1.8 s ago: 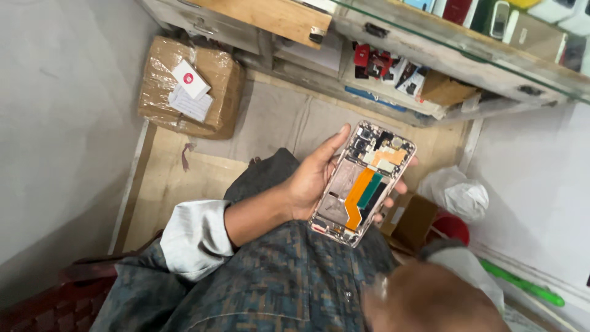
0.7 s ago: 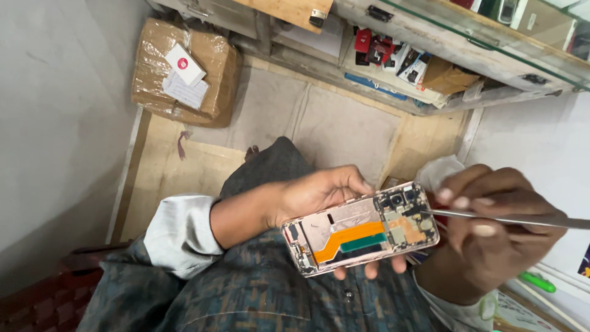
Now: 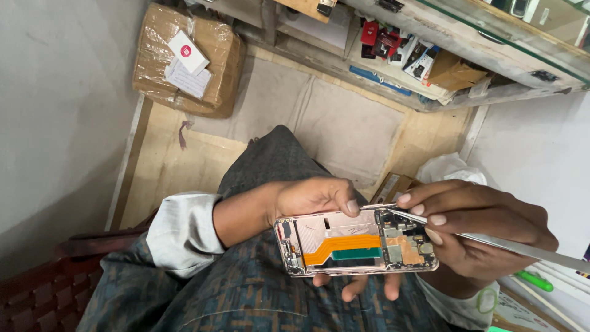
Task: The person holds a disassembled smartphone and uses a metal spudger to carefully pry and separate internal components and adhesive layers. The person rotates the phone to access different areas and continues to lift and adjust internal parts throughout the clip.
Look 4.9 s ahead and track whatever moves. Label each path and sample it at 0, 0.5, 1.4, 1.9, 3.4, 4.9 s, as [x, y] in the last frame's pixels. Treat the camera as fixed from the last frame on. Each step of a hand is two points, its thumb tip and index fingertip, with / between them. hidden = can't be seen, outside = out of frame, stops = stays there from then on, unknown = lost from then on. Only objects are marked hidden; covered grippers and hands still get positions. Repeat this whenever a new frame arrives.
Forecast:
disassembled smartphone with orange ribbon cable: [356, 241] [357, 240] [360, 242] [356, 242] [360, 248] [367, 244]
metal tweezers: [489, 241] [489, 242] [497, 245] [485, 239] [496, 251] [500, 245]
left hand: [355, 205]/[372, 241] [356, 207]/[373, 243] [359, 213]/[378, 253] [358, 218]/[372, 259] [364, 227]/[371, 267] [369, 226]/[378, 265]
right hand: [424, 215]/[443, 210] [420, 212]/[440, 209] [431, 218]/[449, 212] [413, 218]/[432, 211] [428, 225]/[442, 217] [436, 227]/[452, 214]

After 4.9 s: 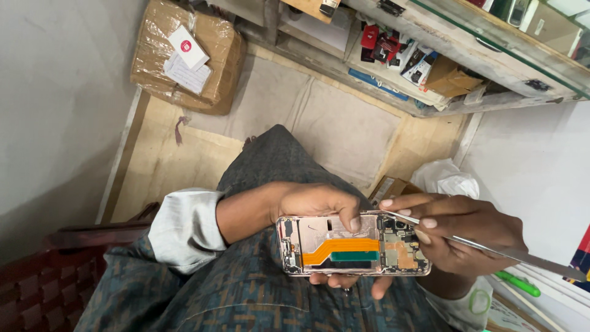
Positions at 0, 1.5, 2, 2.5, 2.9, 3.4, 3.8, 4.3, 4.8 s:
disassembled smartphone with orange ribbon cable: [353, 243] [350, 241] [347, 242] [352, 229] [374, 179] [380, 169] [383, 170] [369, 160] [363, 163]
metal tweezers: [481, 247] [462, 242] [466, 231] [513, 239] [423, 263] [393, 260] [394, 265] [368, 269] [347, 266]
left hand: [355, 225]/[363, 265] [353, 219]/[361, 254] [333, 229]/[361, 254] [357, 185]/[385, 239] [353, 140]/[407, 150] [343, 124]/[410, 134] [338, 123]/[413, 121] [318, 119]/[394, 117] [305, 125]/[388, 113]
right hand: [420, 228]/[436, 215] [406, 222]/[420, 214] [396, 218]/[405, 210] [493, 224]/[511, 213] [389, 231]/[403, 224] [359, 216]/[371, 213] [363, 225]/[374, 220] [348, 225]/[350, 216] [336, 233]/[340, 221]

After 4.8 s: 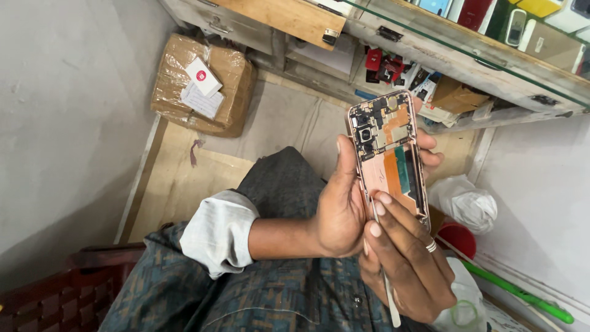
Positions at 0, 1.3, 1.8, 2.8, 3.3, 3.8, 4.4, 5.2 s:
disassembled smartphone with orange ribbon cable: [392, 168] [391, 152] [395, 149] [402, 148] [409, 150] [409, 152] [411, 152] [414, 147]
metal tweezers: [383, 261] [388, 237] [390, 232] [399, 228] [401, 226] [401, 227] [415, 231] [420, 225]
left hand: [337, 135]/[412, 122] [344, 118]/[406, 102] [348, 115]/[411, 99] [359, 106]/[427, 103] [366, 105]/[435, 102] [370, 108]/[435, 104] [367, 108]/[434, 105] [370, 108]/[439, 98]
right hand: [371, 231]/[375, 219] [381, 215]/[377, 193] [381, 213]/[380, 195] [387, 202]/[381, 184] [390, 209]/[383, 186] [391, 207]/[385, 186] [401, 200]/[395, 185] [405, 194]/[399, 179]

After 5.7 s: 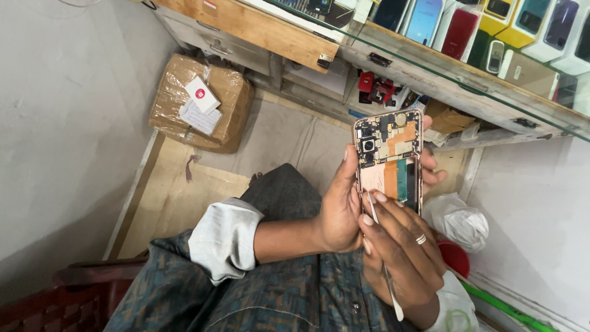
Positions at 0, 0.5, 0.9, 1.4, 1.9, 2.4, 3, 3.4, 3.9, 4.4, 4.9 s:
disassembled smartphone with orange ribbon cable: [389, 181] [386, 184] [381, 185] [364, 184] [372, 188] [385, 185] [413, 208] [426, 224] [441, 237] [427, 233] [407, 213]
metal tweezers: [383, 255] [383, 258] [370, 258] [363, 255] [366, 256] [384, 250] [415, 262] [429, 278] [450, 296] [515, 318] [455, 254]
left hand: [348, 141]/[415, 135] [345, 144]/[412, 135] [339, 145]/[405, 136] [324, 151]/[389, 137] [333, 148]/[402, 135] [350, 144]/[413, 146] [383, 163]/[445, 169] [397, 181]/[457, 186] [414, 193]/[474, 202] [405, 183]/[467, 205] [400, 167]/[448, 182]
right hand: [373, 230]/[367, 212] [372, 229]/[367, 212] [359, 232]/[356, 213] [349, 233]/[346, 213] [350, 232]/[350, 214] [363, 220]/[366, 204] [398, 237]/[397, 219] [409, 250]/[411, 233] [429, 271]/[440, 255] [513, 305]/[512, 280] [458, 232]/[463, 222]

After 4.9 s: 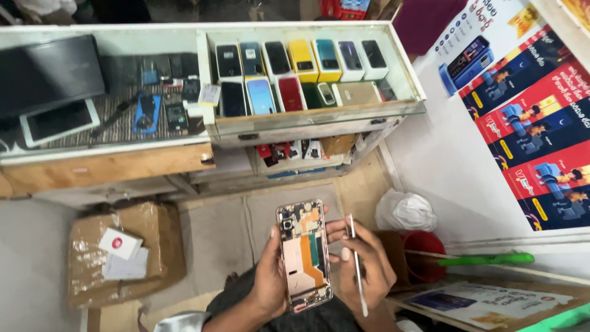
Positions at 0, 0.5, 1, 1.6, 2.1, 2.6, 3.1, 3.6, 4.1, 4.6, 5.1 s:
disassembled smartphone with orange ribbon cable: [305, 255] [244, 226] [250, 168] [281, 101] [280, 61] [282, 69] [313, 61] [331, 62] [343, 71] [335, 63] [328, 62]
metal tweezers: [357, 265] [275, 227] [281, 159] [337, 101] [351, 72] [358, 79] [459, 51] [393, 71] [399, 69] [399, 38] [358, 61]
left hand: [275, 224]/[322, 211] [221, 203]/[258, 193] [223, 154]/[258, 142] [250, 81]/[278, 78] [256, 40]/[286, 37] [259, 50]/[286, 48] [289, 43]/[311, 37] [307, 40]/[329, 40] [326, 48]/[349, 55] [317, 44]/[343, 46] [310, 41]/[336, 50]
right hand: [348, 245]/[347, 235] [267, 214]/[268, 210] [276, 157]/[274, 154] [327, 89]/[313, 86] [362, 67]/[343, 63] [357, 72]/[345, 73] [464, 45]/[456, 46] [380, 68]/[375, 69] [387, 61]/[383, 59] [417, 29]/[396, 31] [362, 64]/[363, 60]

